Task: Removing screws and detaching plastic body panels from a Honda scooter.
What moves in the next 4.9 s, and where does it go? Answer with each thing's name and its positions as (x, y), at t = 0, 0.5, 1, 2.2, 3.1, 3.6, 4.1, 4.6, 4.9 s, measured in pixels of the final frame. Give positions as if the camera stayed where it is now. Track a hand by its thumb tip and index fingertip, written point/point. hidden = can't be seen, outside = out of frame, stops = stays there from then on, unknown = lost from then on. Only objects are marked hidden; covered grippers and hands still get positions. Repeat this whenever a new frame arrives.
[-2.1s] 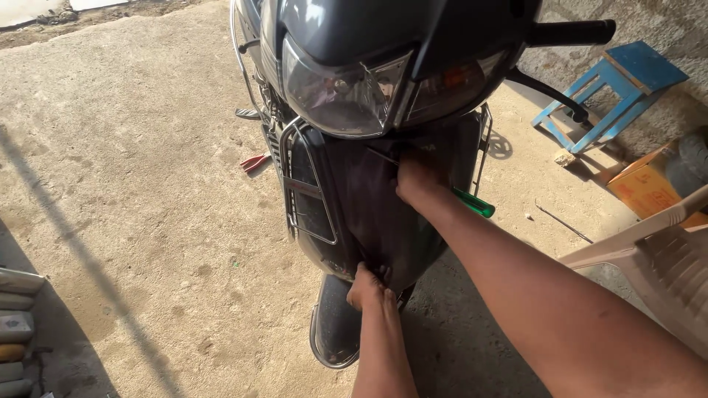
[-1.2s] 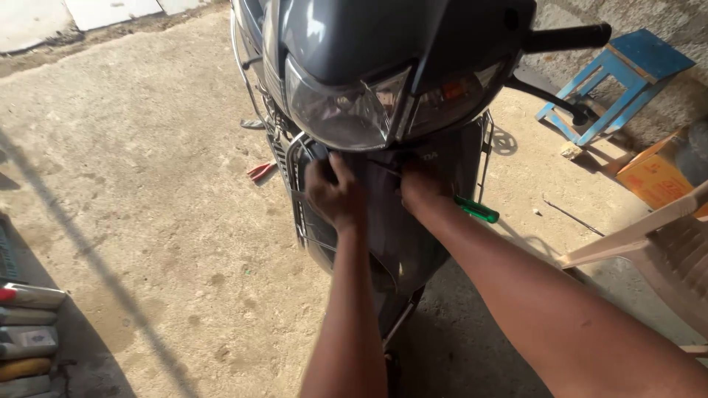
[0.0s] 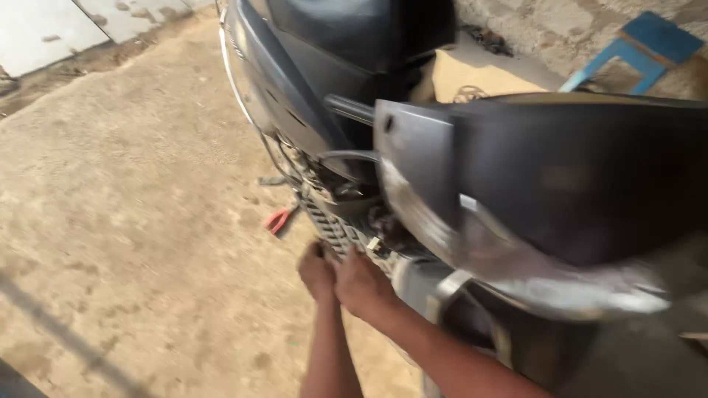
green-handled screwdriver: hidden hidden (404, 275) (477, 266) (435, 260) (486, 205) (511, 199) (500, 198) (493, 192)
left hand: (325, 244)/(324, 246) (378, 258)/(380, 243) (338, 140)/(365, 144) (586, 343)/(521, 351) (404, 255)/(409, 250) (456, 193)/(463, 189) (485, 185)/(497, 182) (477, 180)/(486, 182) (475, 175)/(485, 176)
right hand: (338, 265)/(354, 250) (383, 251)/(402, 240) (400, 237)/(403, 240) (503, 287)/(470, 278) (470, 235)/(457, 224) (547, 276)/(548, 276) (578, 296)/(585, 302) (572, 316)/(565, 327) (582, 302)/(563, 311)

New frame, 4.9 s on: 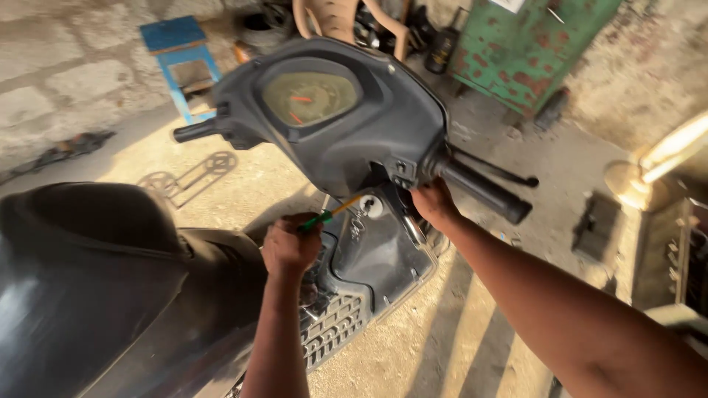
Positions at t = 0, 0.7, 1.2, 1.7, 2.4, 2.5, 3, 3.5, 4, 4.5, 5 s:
green-handled screwdriver: (337, 211) (303, 215) (294, 218) (297, 217) (309, 235) (307, 237) (306, 249) (303, 231) (301, 225) (300, 239) (285, 251)
left hand: (319, 223)/(320, 214) (284, 226)/(287, 222) (274, 234)/(281, 230) (277, 229)/(281, 222) (300, 252)/(294, 236) (293, 245)/(299, 248) (295, 259)/(287, 256) (286, 241)/(288, 240) (276, 228)/(284, 244) (260, 252)/(279, 262) (258, 259)/(254, 266)
right hand: (410, 175)/(413, 188) (385, 190)/(394, 172) (387, 187)/(388, 182) (388, 193)/(388, 189) (363, 203)/(373, 199) (363, 204)/(372, 201) (380, 225)/(384, 233) (361, 231)/(355, 234) (295, 223)/(300, 228) (310, 226)/(311, 226) (296, 230)/(299, 233)

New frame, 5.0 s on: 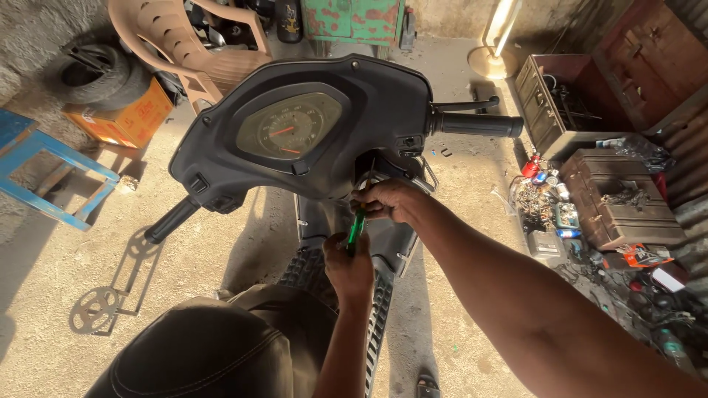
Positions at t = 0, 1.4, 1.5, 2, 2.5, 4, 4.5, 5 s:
green-handled screwdriver: (360, 213) (345, 211) (346, 214) (346, 214) (349, 216) (378, 224) (378, 224) hidden
dark Honda front cover panel: hidden hidden hidden hidden hidden hidden (433, 79) (408, 95)
left hand: (352, 228)/(345, 238) (330, 233)/(328, 235) (329, 237)/(337, 253) (338, 240)/(325, 237) (338, 240)/(331, 242) (493, 110)/(484, 119) (454, 88)/(448, 96) (393, 101)/(386, 109)
right hand: (354, 194)/(355, 196) (346, 187)/(349, 189) (347, 190)/(345, 190) (343, 194)/(351, 192) (342, 199)/(352, 205) (486, 132)/(485, 139) (466, 109)/(464, 114) (415, 75)/(414, 81)

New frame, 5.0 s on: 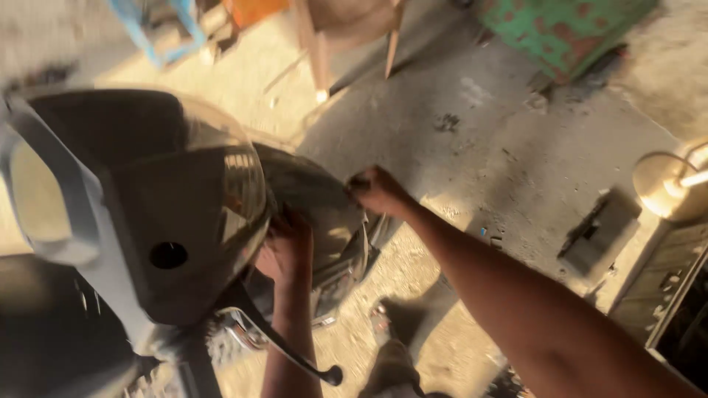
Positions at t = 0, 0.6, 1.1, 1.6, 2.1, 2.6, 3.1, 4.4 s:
dark Honda front cover panel: (315, 210) (310, 240) (319, 224) (366, 243) (385, 246) (375, 245) (367, 157) (339, 50)
left hand: (283, 209)/(272, 211) (272, 228)/(247, 238) (330, 221)/(314, 213) (414, 233)/(412, 230) (437, 238)/(443, 239) (425, 233)/(426, 228) (395, 127)/(384, 118) (294, 71)/(295, 73)
right hand: (347, 191)/(347, 195) (291, 173)/(296, 181) (299, 167)/(306, 176) (342, 182)/(338, 185) (362, 187)/(368, 195) (343, 170)/(344, 182) (368, 87)/(359, 96) (368, 10)/(358, 14)

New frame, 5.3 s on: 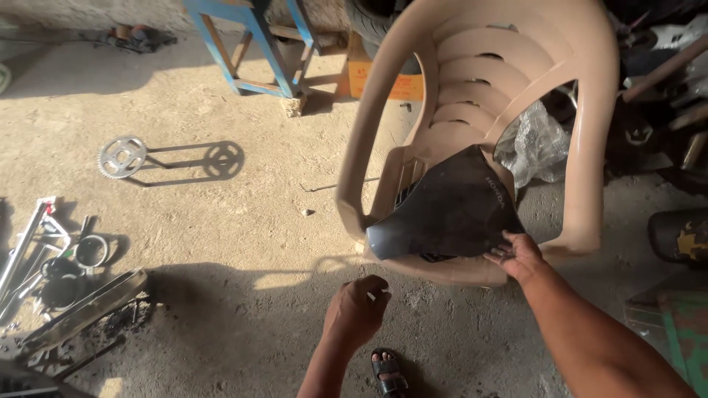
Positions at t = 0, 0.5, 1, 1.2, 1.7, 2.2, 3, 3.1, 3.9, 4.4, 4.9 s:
dark Honda front cover panel: (454, 212) (457, 194) (457, 194) (457, 194) (457, 194) (457, 194) (457, 194) (457, 194) (457, 194) hidden hidden
left hand: (385, 294)/(387, 287) (334, 375)/(331, 361) outside outside outside outside outside outside outside outside outside
right hand: (503, 231)/(501, 233) (325, 265)/(319, 255) outside outside outside outside outside outside outside outside outside

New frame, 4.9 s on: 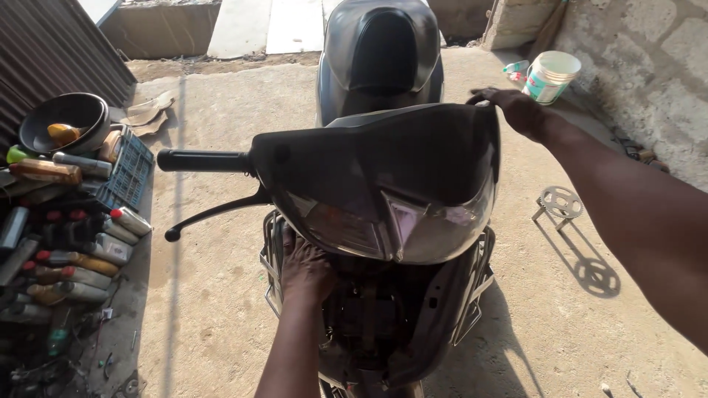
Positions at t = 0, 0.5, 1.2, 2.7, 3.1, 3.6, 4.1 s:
scooter handlebar with headlight: (382, 179) (373, 178) (386, 179) (373, 158) (378, 158) (380, 148) (375, 154)
left hand: (333, 255)/(326, 229) (351, 269)/(326, 220) (359, 262)/(331, 215) (346, 344)/(326, 316) (344, 338)/(329, 333) (330, 359)/(328, 329) (326, 365)/(324, 330)
right hand: (487, 91)/(468, 102) (483, 109)/(475, 113) (447, 103)/(458, 112) (487, 97)/(474, 105) (498, 89)/(488, 97) (497, 92)/(490, 95) (487, 81)/(477, 92)

